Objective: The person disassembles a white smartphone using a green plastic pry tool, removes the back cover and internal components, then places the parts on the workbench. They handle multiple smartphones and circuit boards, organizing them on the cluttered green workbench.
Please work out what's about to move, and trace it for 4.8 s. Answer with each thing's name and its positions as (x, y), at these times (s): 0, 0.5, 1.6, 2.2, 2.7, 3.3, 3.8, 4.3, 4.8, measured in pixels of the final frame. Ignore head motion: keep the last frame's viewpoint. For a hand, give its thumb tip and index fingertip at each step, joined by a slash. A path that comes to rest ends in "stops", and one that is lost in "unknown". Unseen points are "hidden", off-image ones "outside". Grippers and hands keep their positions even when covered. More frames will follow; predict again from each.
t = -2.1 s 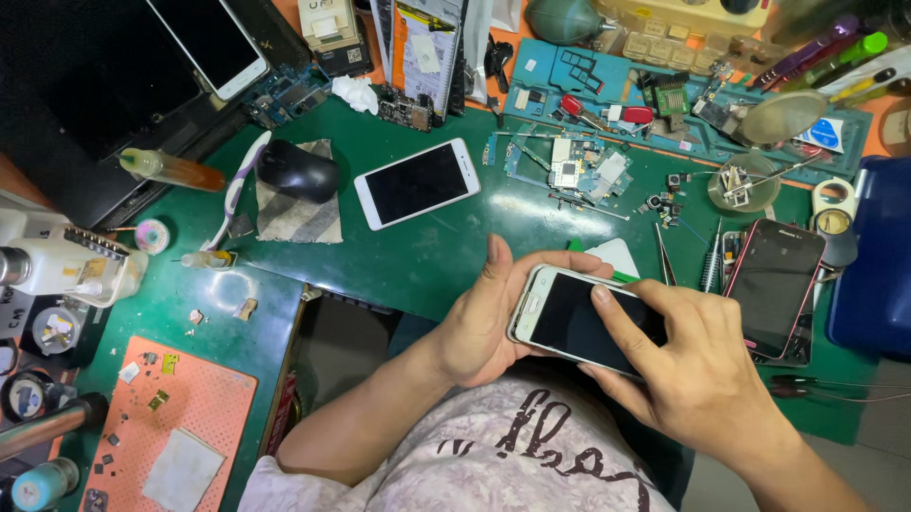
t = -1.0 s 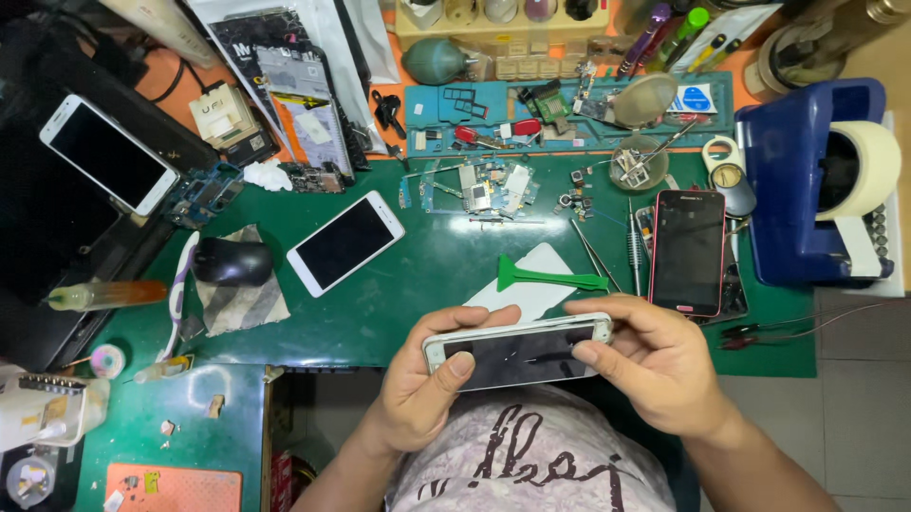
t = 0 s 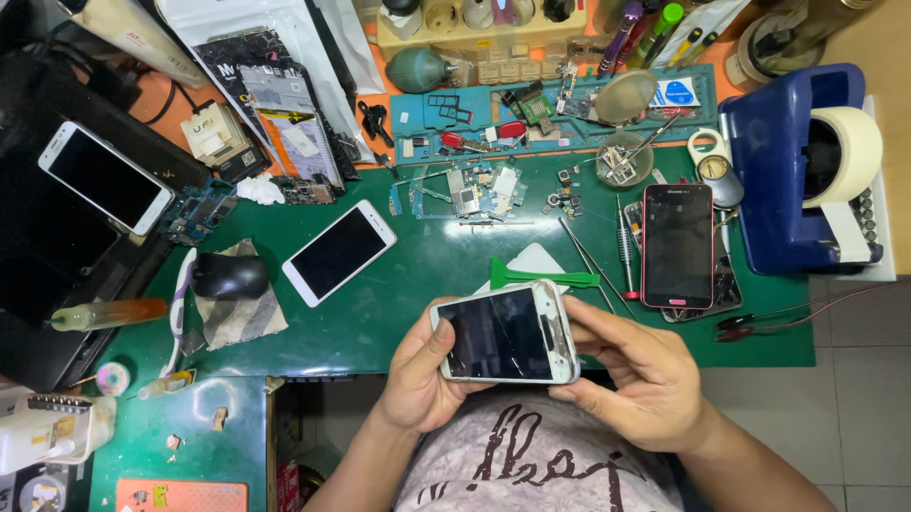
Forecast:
phone display panel with white bezel: (504, 337) (510, 320) (499, 322) (510, 325) (551, 313) (549, 295) (561, 294) (567, 303) (540, 331)
white phone housing frame: (504, 334) (502, 312) (496, 318) (436, 313) (485, 340) (501, 375) (510, 365) (513, 365) (537, 400)
gray metal phone midplate: hidden hidden (512, 318) (502, 315) (542, 340) (570, 342) (578, 327) (579, 335) (514, 390)
left hand: (449, 326)/(468, 311) (454, 347)/(475, 333) (487, 365)/(473, 360) (481, 371)/(465, 362) (513, 400)/(469, 399) (514, 421)/(500, 401) (517, 402)/(480, 389) (527, 397)/(464, 325) (528, 413)/(507, 340)
right hand: (558, 395)/(572, 301) (563, 318)/(565, 263) (538, 353)/(529, 299) (542, 371)/(537, 282) (556, 333)/(534, 288) (582, 292)/(535, 272) (583, 290)/(534, 275) (596, 295)/(545, 278) (558, 327)/(537, 294)

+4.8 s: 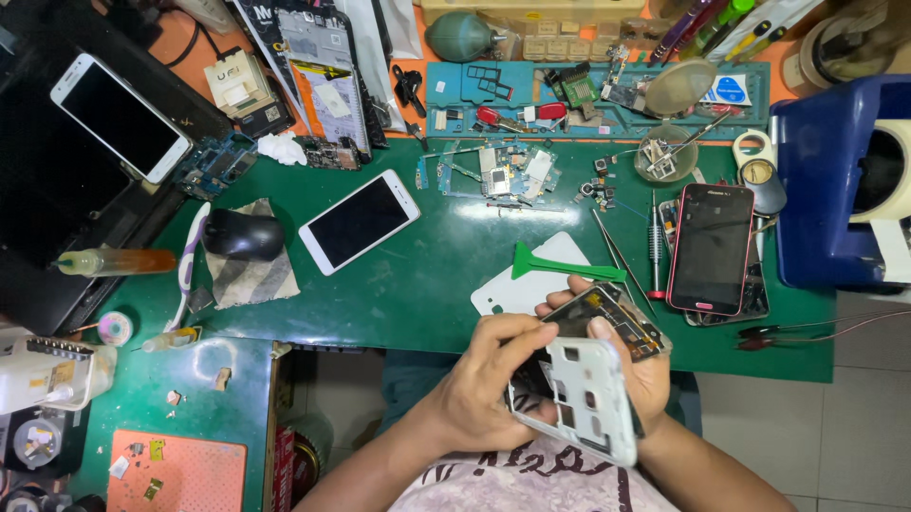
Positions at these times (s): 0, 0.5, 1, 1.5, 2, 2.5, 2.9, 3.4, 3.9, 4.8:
phone display panel with white bezel: (605, 324) (564, 309) (554, 278) stops
white phone housing frame: (572, 394) (440, 283) (447, 288) (479, 317) (494, 322) (497, 318) (514, 330) (483, 312) (484, 325) (543, 349)
gray metal phone midplate: (548, 381) (490, 315) (502, 305) (527, 310) (584, 311) (539, 327) (514, 327) (483, 310) (484, 324) (540, 357)
left hand: (559, 406)/(546, 330) (460, 362)/(486, 276) (508, 369)/(500, 266) (450, 350)/(487, 260) (412, 288)/(467, 239) (436, 304)/(475, 242) (446, 324)/(488, 254) (454, 308)/(426, 248) (458, 331)/(411, 277) (475, 354)/(499, 330)
right hand: (596, 321)/(574, 286) (551, 296)/(568, 244) (547, 326)/(552, 270) (524, 350)/(532, 279) (605, 339)/(598, 277) (526, 367)/(554, 301) (496, 366)/(524, 310) (520, 345)/(552, 284) (550, 340)/(552, 311) (586, 340)/(574, 303)

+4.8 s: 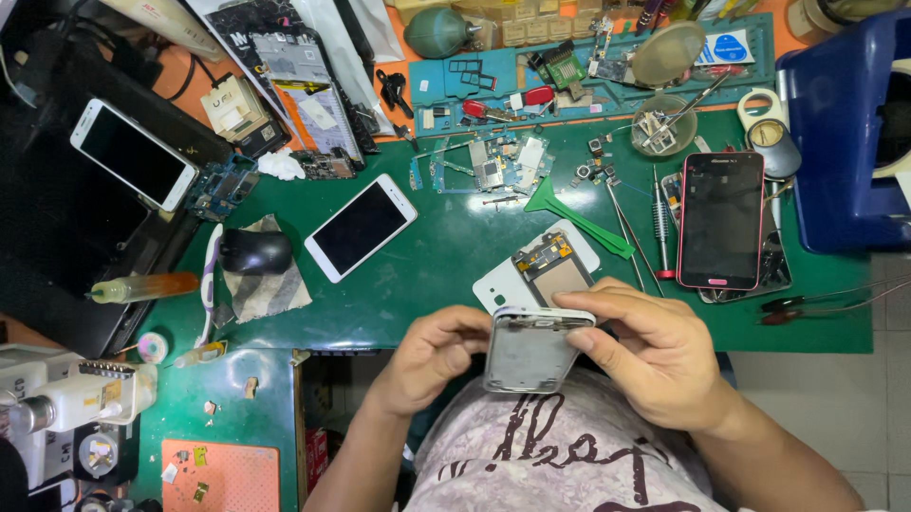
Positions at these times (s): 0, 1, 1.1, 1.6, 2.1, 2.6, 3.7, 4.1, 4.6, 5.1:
phone display panel with white bezel: (557, 276) (557, 276) (557, 276) (557, 276) (557, 276) (557, 276) (585, 319) (566, 311) (567, 293) (549, 300)
white phone housing frame: (534, 346) (526, 343) (525, 344) (526, 320) (513, 309) (522, 345) (422, 318) (469, 316) (496, 322) (479, 277)
gray metal phone midplate: (531, 354) (528, 344) (526, 345) (526, 320) (513, 310) (522, 349) (422, 318) (469, 316) (499, 322) (481, 274)
left hand: (467, 355)/(494, 329) (497, 406)/(459, 334) (497, 409)/(469, 262) (500, 326)/(493, 270) (465, 323)/(451, 283) (489, 359)/(461, 344) (416, 302)/(402, 240) (435, 297)/(460, 243) (469, 310)/(486, 251) (522, 290)/(472, 213)
right hand: (574, 335)/(559, 298) (523, 389)/(520, 318) (523, 391)/(519, 321) (509, 358)/(504, 306) (588, 319)/(587, 299) (591, 341)/(583, 329) (580, 333)/(581, 305) (635, 282)/(557, 292) (552, 290)/(566, 286) (533, 290)/(542, 286)

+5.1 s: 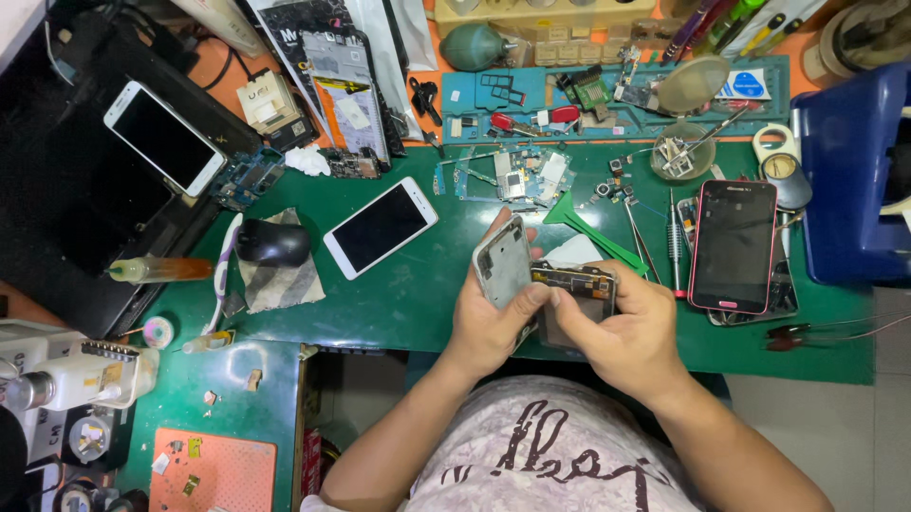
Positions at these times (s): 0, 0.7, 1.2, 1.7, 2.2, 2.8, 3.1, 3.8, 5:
phone display panel with white bezel: (574, 304) (585, 254) (573, 259) (573, 271) (568, 281) (556, 292) (510, 285) (498, 285) hidden
white phone housing frame: (504, 279) (544, 274) (542, 288) (546, 294) (539, 292) (539, 294) (506, 293) (497, 288) (446, 298)
gray metal phone midplate: (507, 276) (546, 275) (543, 289) (545, 295) (540, 296) hidden hidden hidden hidden
white phone back cover: (569, 257) (569, 257) (569, 257) (569, 257) (569, 257) (569, 257) (569, 257) (569, 257) (523, 302)
left hand: (547, 293)/(500, 217) (526, 276)/(508, 211) (500, 321)/(512, 239) (553, 351)/(500, 238) (564, 355)/(504, 238) (544, 352)/(514, 239) (436, 289)/(460, 214) (461, 295)/(428, 215) (399, 274)/(445, 220)
right hand: (559, 294)/(568, 290) (576, 244)/(582, 246) (562, 242)/(568, 248) (563, 262)/(570, 269) (552, 270)/(556, 273) (560, 333)/(534, 250) (542, 364)/(532, 307) (546, 329)/(540, 297) (554, 320)/(540, 298)

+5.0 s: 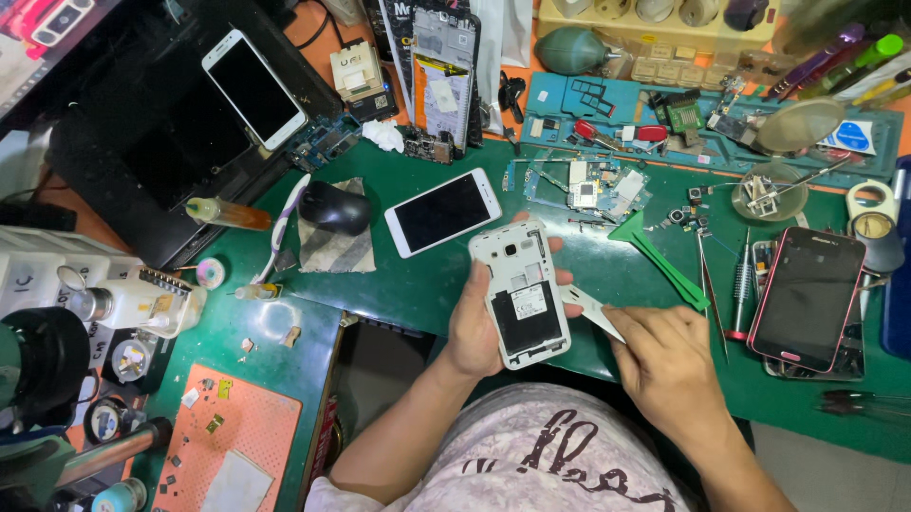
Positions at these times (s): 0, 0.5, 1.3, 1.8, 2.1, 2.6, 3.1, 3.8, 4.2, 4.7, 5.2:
phone display panel with white bezel: hidden hidden hidden hidden (640, 309) (817, 306) (835, 303) stops
white phone housing frame: (520, 294) (550, 286) (538, 314) (562, 298) (639, 310) (817, 306) (835, 303) stops
white phone back cover: (592, 313) (574, 285) (615, 308) (644, 297) hidden hidden hidden hidden hidden hidden hidden
green plastic pry tool: (659, 260) (659, 260) (659, 260) (659, 260) (659, 260) (659, 260) (659, 260) (722, 303) (718, 306) (745, 316) hidden
white smartphone with gold back: (443, 212) (443, 212) (443, 212) (443, 212) (443, 212) (443, 212) (443, 212) (444, 221) (442, 214) (478, 222) (638, 184)
left hand: (478, 261)/(526, 217) (512, 276)/(551, 230) (551, 296)/(572, 253) (587, 283)/(559, 225) (636, 308)/(615, 243) (634, 326)/(629, 266) (584, 316)/(601, 304) (466, 269)/(445, 214) (464, 253)/(440, 195) (471, 240)/(490, 188) (614, 181)/(667, 142)
right hand: (614, 337)/(605, 312) (552, 340)/(567, 282) (599, 356)/(587, 344) (607, 384)/(645, 312) (682, 361)/(705, 313) (768, 335)/(898, 309) (783, 325)/(829, 311) (725, 341)/(746, 350) (709, 339)/(739, 356) (734, 317)/(752, 323) (672, 239)/(716, 176)

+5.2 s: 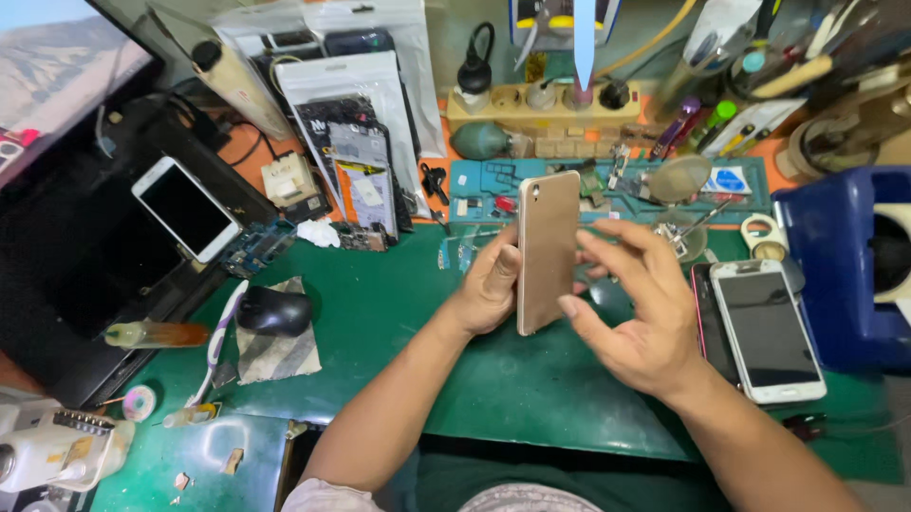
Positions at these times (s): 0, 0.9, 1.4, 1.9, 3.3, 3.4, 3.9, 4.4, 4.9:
white smartphone with gold back: (548, 252) (565, 282) (559, 242) (510, 254) (520, 263) (525, 261) (529, 256) (512, 244) (512, 250)
left hand: (509, 255)/(557, 215) (578, 323)/(551, 220) (507, 243)/(442, 182) (522, 257)/(488, 197) (491, 235)/(472, 190) (479, 230)/(482, 197) (491, 242)/(481, 211) (534, 264)/(463, 195) (546, 273)/(463, 185)
right hand: (570, 298)/(587, 239) (586, 297)/(583, 248) (589, 282)/(592, 259) (546, 320)/(541, 283) (590, 282)/(572, 260) (601, 277)/(574, 257) (607, 256)/(579, 242) (556, 307)/(547, 276) (558, 320)/(553, 288)

